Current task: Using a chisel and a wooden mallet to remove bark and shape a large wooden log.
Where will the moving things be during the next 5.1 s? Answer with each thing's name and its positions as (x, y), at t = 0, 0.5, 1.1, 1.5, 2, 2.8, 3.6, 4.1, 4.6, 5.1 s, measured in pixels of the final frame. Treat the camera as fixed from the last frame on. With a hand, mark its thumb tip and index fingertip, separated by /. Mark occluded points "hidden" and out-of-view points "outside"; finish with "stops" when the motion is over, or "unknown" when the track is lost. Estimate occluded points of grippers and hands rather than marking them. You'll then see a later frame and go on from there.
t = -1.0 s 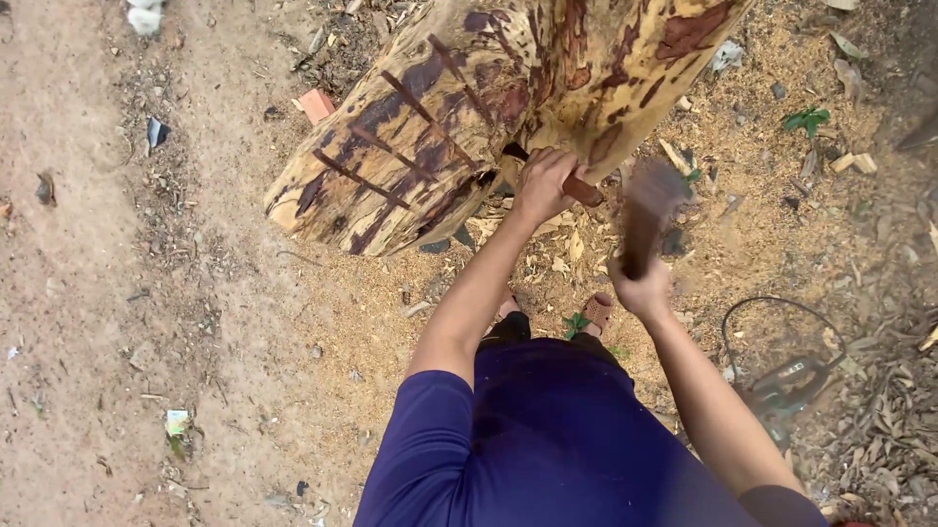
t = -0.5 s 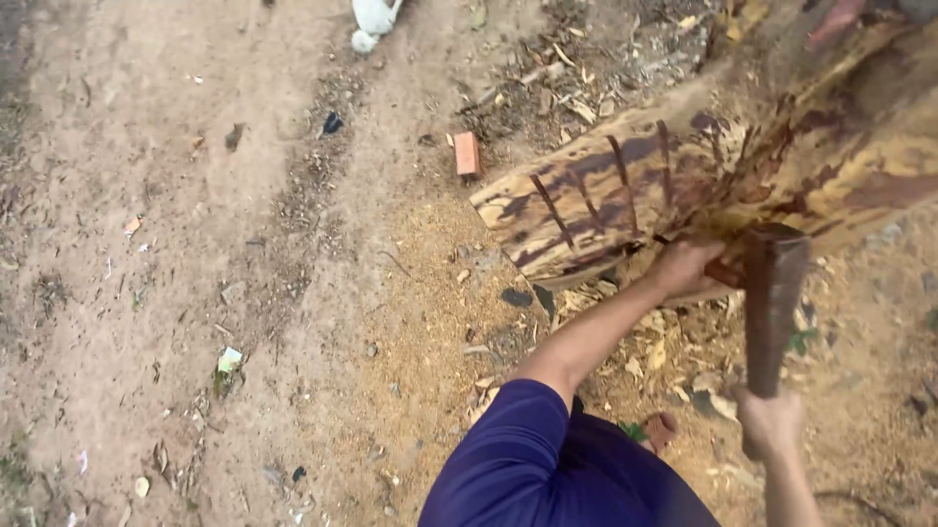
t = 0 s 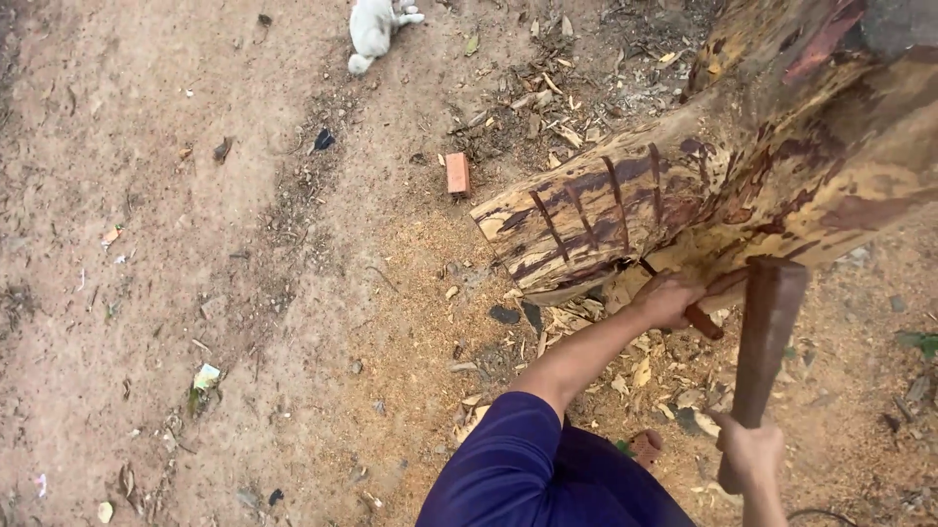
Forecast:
wooden-handled chisel: (684, 305) (648, 366) (639, 326) (636, 313) (638, 314) (629, 290) (552, 427) outside outside outside
dark wooden club mallet: (761, 366) (746, 417) (722, 447) (592, 415) (597, 393) (625, 353) outside (872, 461) (786, 442) outside
left hand: (690, 314)/(717, 279) (647, 372)/(658, 359) (638, 331)/(657, 327) (641, 322)/(651, 316) (647, 318)/(652, 319) (620, 283)/(617, 286) (563, 436)/(555, 421) outside outside outside
right hand: (713, 415)/(732, 423) (706, 461)/(707, 478) (692, 478)/(702, 481) (642, 430)/(654, 420) (646, 434)/(656, 414) (648, 427)/(659, 415) outside (881, 496)/(892, 504) (827, 471)/(830, 458) outside

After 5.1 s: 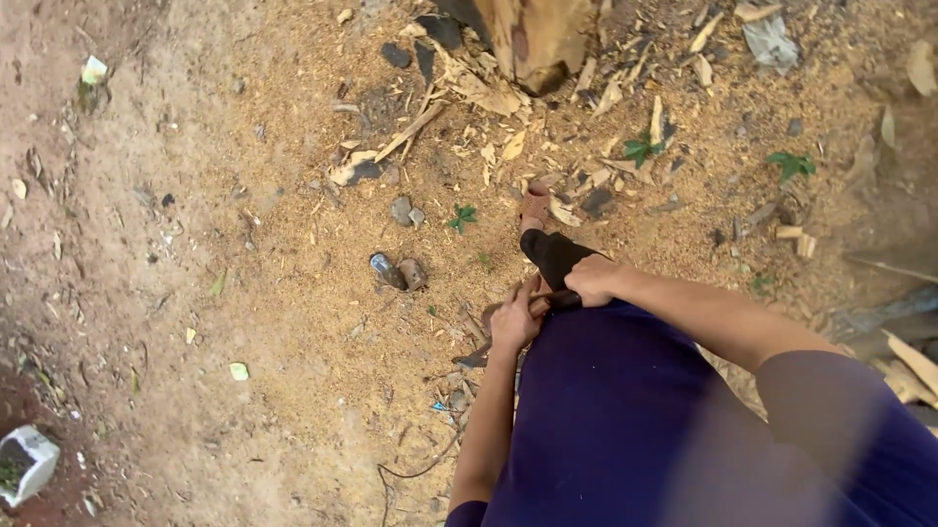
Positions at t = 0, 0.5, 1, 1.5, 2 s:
wooden-handled chisel: (523, 305) (561, 338) (603, 374) hidden hidden
dark wooden club mallet: (557, 300) (567, 324) (611, 327) (721, 311) (812, 297)
left hand: (543, 315)/(533, 281) (569, 358)/(555, 347) (632, 316)/(607, 325) (747, 323)/(723, 323) (838, 314)/(821, 316)
right hand: (584, 296)/(590, 293) (700, 244)/(701, 245) (807, 226)/(796, 247) (885, 198)/(903, 211) outside

